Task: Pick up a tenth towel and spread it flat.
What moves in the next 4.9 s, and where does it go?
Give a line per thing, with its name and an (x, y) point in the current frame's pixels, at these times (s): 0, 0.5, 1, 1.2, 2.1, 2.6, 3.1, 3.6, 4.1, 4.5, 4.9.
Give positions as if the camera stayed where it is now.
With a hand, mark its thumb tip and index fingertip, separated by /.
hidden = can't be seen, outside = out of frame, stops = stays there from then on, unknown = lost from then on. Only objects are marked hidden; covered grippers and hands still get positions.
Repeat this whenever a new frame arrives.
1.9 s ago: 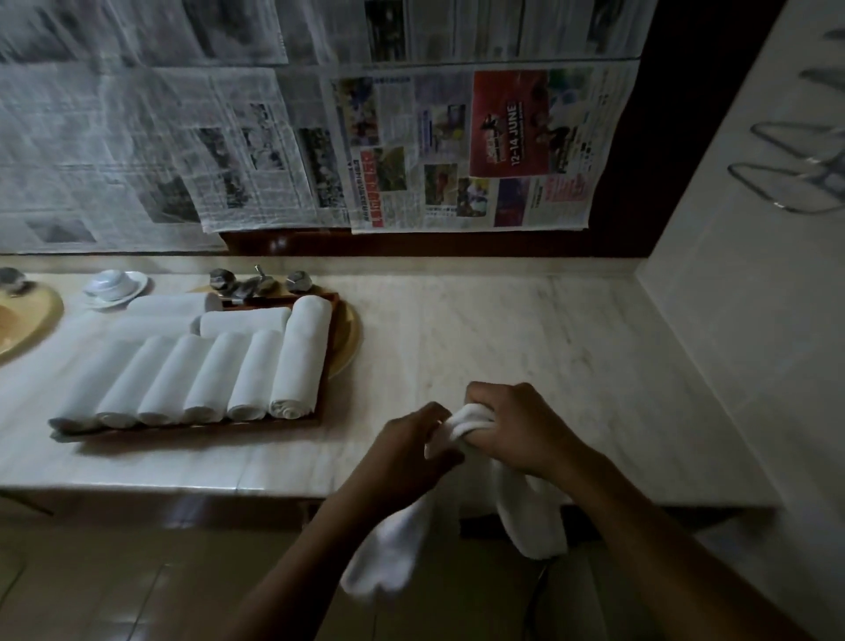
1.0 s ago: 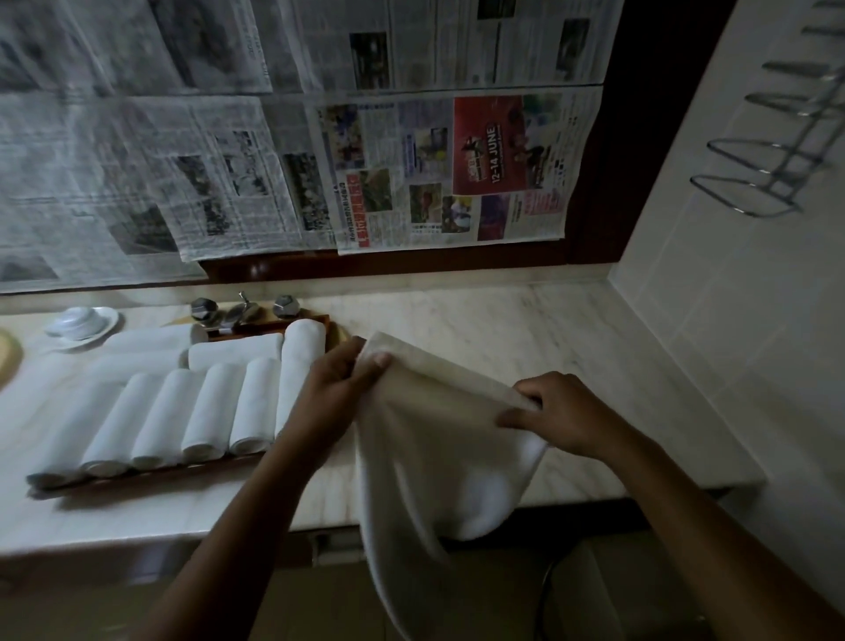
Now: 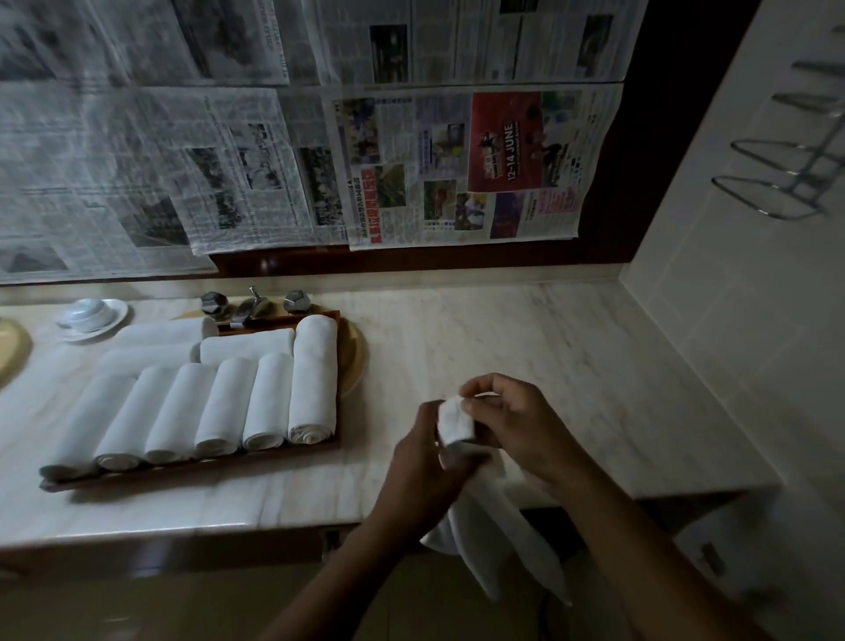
white hand towel: (478, 502) (434, 496) (413, 476) (417, 495) (480, 419) (459, 352) (457, 357) (456, 352) (459, 356) (463, 372) (465, 393)
left hand: (483, 450)/(465, 412) (441, 414)/(471, 399) (367, 381)/(384, 376) (348, 418)/(355, 437) (393, 336)/(393, 345) (392, 269)/(389, 275) (424, 307)/(414, 293) (441, 327)/(433, 314) (446, 346)/(435, 330) (408, 373)/(398, 356) (412, 420)/(403, 396)
right hand: (467, 401)/(460, 395) (448, 447)/(456, 414) (464, 441)/(476, 450) (511, 479)/(527, 494) (537, 328)/(554, 339) (505, 269)/(510, 274) (476, 303)/(480, 293) (463, 333)/(465, 317) (469, 351)/(472, 329) (521, 355)/(532, 340) (523, 402)/(526, 385)

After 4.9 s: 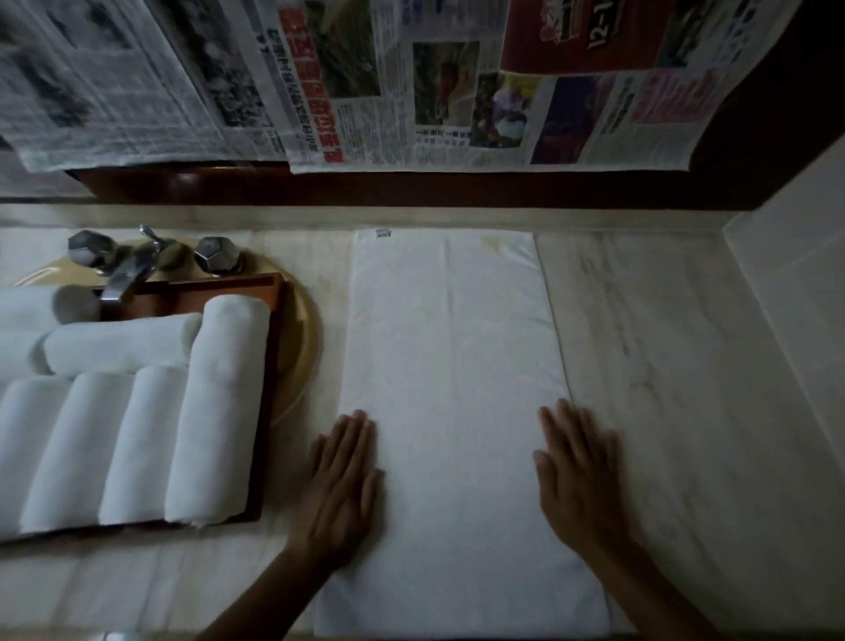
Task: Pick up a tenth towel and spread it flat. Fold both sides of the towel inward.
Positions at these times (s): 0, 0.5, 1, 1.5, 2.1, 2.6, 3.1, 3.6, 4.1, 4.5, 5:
white hand towel: (456, 430) (453, 433) (446, 460) (451, 448) (448, 435) (455, 431) (438, 424) (415, 410) (397, 403) (399, 398) (405, 401)
left hand: (372, 473)/(363, 428) (421, 506)/(408, 451) (415, 565)/(400, 504) (450, 514)/(432, 480) (572, 430)/(545, 403) (584, 414)/(551, 415) (513, 379)/(516, 408) (378, 392)/(388, 400) (347, 403)/(342, 420) (351, 404)/(343, 417) (354, 414)/(346, 425)
right hand: (542, 455)/(549, 419) (491, 484)/(501, 440) (486, 544)/(498, 490) (515, 478)/(514, 454) (529, 269)/(533, 254) (540, 239)/(537, 239) (502, 238)/(499, 231) (383, 252)/(394, 259) (379, 256)/(393, 261) (380, 274)/(375, 275) (385, 293)/(374, 275)

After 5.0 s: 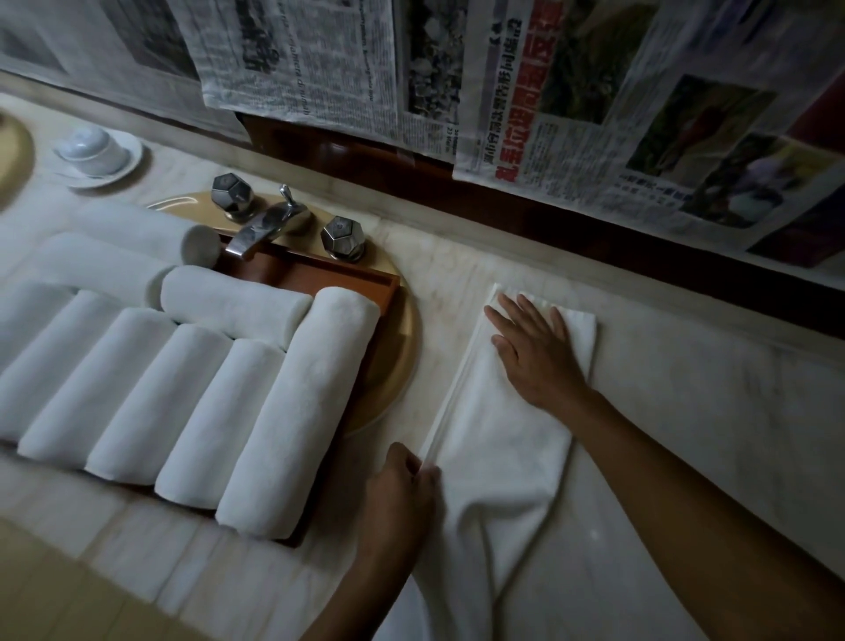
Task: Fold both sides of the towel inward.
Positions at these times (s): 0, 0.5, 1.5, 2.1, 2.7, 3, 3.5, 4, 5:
white hand towel: (488, 469) (479, 478) (471, 496) (457, 520) (462, 560) (449, 573) (431, 592) (462, 556) (473, 565)
left hand: (431, 464)/(419, 476) (432, 462)/(420, 475) (429, 536)/(413, 544) (347, 607)/(342, 638) outside outside outside outside (370, 629)/(364, 622)
right hand: (501, 336)/(493, 310) (475, 408)/(465, 377) (459, 451)/(449, 419) (461, 454)/(450, 418) (417, 556)/(411, 496) (419, 560)/(409, 499) (417, 563)/(403, 504) (432, 603)/(431, 528) outside/(557, 620)

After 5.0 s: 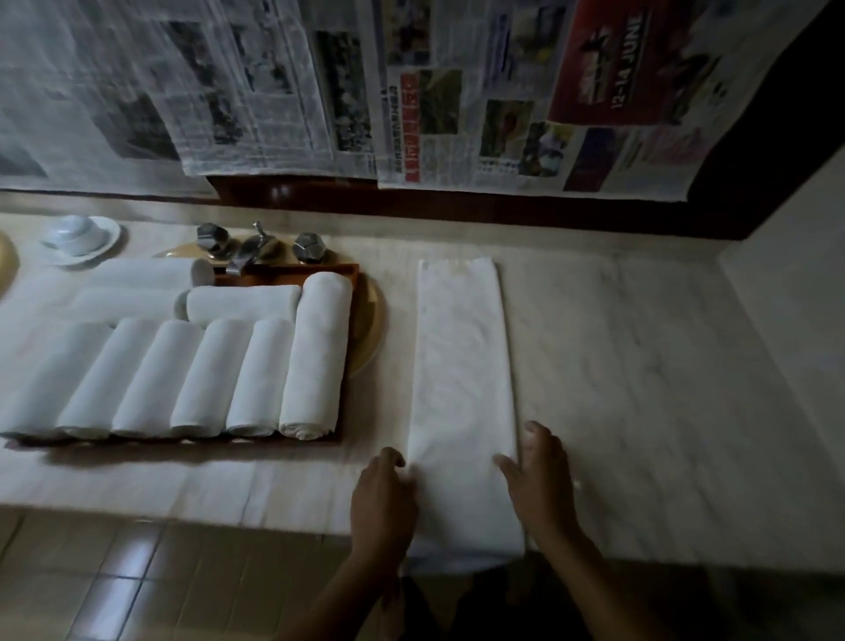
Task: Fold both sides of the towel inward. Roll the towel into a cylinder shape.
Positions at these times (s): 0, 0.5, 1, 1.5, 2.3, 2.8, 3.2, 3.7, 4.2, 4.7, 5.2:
white hand towel: (462, 416) (462, 408) (460, 388) (462, 373) (461, 384) (461, 398) (463, 395) (466, 399) (463, 394) stops
left hand: (407, 478)/(401, 472) (450, 424)/(451, 389) (450, 333)/(451, 312) (435, 431)/(431, 396) (403, 510)/(410, 465) (403, 553)/(425, 545) (407, 515)/(416, 516) (418, 545)/(432, 528) (406, 551)/(423, 538) (402, 541)/(425, 524) (409, 498)/(417, 495)
right hand: (497, 462)/(524, 435) (475, 425)/(481, 390) (476, 340)/(478, 320) (489, 443)/(496, 411) (488, 501)/(498, 462) (501, 546)/(489, 533) (496, 527)/(503, 513) (492, 527)/(471, 518) (502, 549)/(474, 527) (502, 535)/(483, 523) (499, 509)/(488, 499)

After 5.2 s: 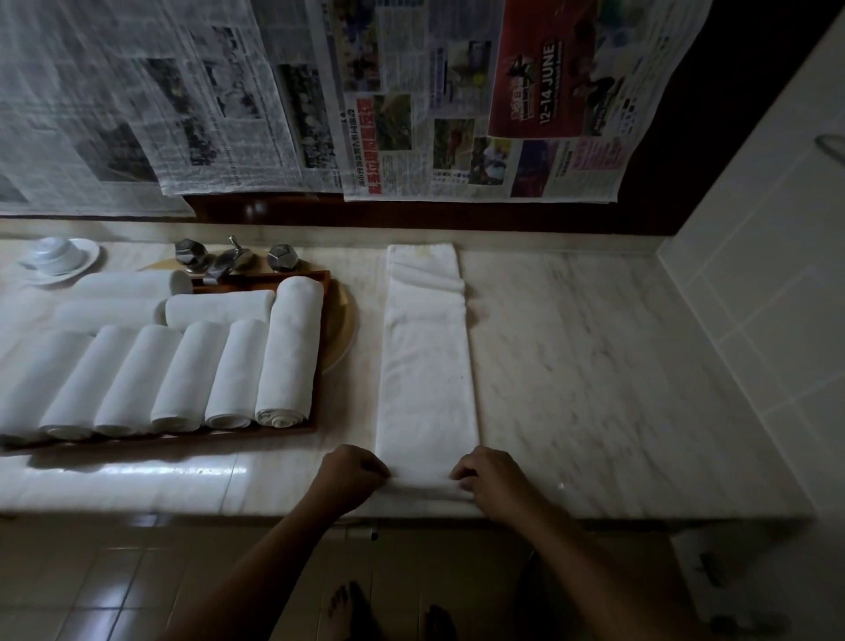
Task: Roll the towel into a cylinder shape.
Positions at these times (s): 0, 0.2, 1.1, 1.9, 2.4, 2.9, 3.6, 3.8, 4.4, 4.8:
left hand: (379, 476)/(387, 474) (376, 470)/(388, 466) (375, 507)/(388, 488) (382, 492)/(400, 480) (381, 505)/(398, 479) (386, 480)/(395, 473) (409, 488)/(417, 459) (421, 509)/(433, 484) (402, 467)/(402, 468) (413, 485)/(417, 456)
right hand: (464, 481)/(453, 474) (463, 476)/(458, 474) (476, 492)/(449, 475) (467, 489)/(448, 467) (468, 493)/(453, 471) (485, 485)/(461, 462) (453, 485)/(432, 467) (450, 478)/(437, 464) (467, 474)/(454, 464) (461, 510)/(444, 476)

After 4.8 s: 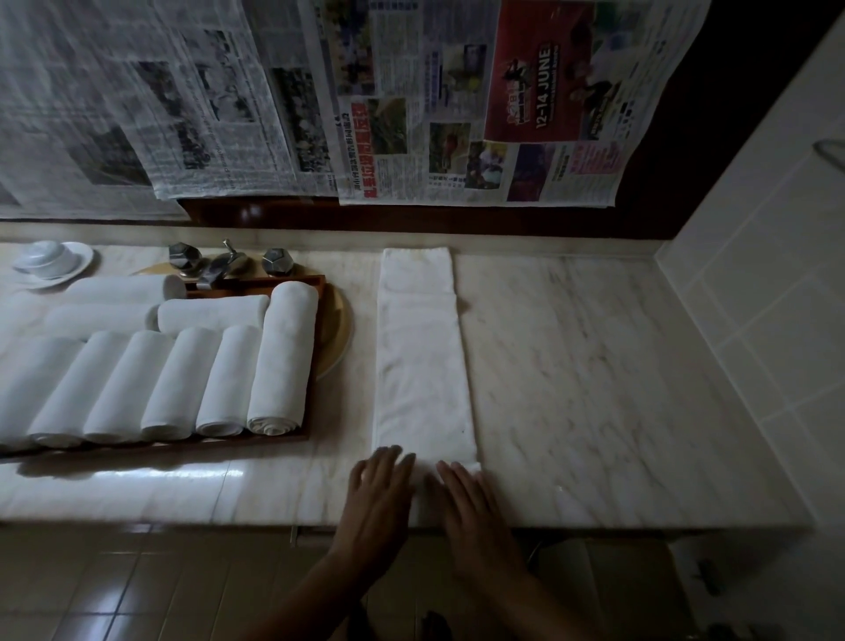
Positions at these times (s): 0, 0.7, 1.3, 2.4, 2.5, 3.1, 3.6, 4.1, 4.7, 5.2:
white hand towel: (422, 379) (426, 389) (427, 393) (425, 404) (426, 409) (425, 405) (426, 401) (424, 402) (423, 422) (424, 410)
left hand: (406, 494)/(411, 464) (382, 519)/(403, 477) (388, 497)/(386, 490) (380, 531)/(407, 482) (377, 530)/(405, 491) (377, 505)/(378, 487) (401, 529)/(406, 474) (394, 515)/(406, 463) (388, 493)/(387, 497) (412, 524)/(412, 483)
right hand: (455, 519)/(438, 484) (464, 518)/(456, 491) (459, 508)/(449, 479) (473, 539)/(451, 491) (456, 532)/(448, 494) (462, 489)/(452, 472) (455, 519)/(434, 482) (450, 525)/(439, 468) (449, 497)/(447, 493) (450, 529)/(432, 489)

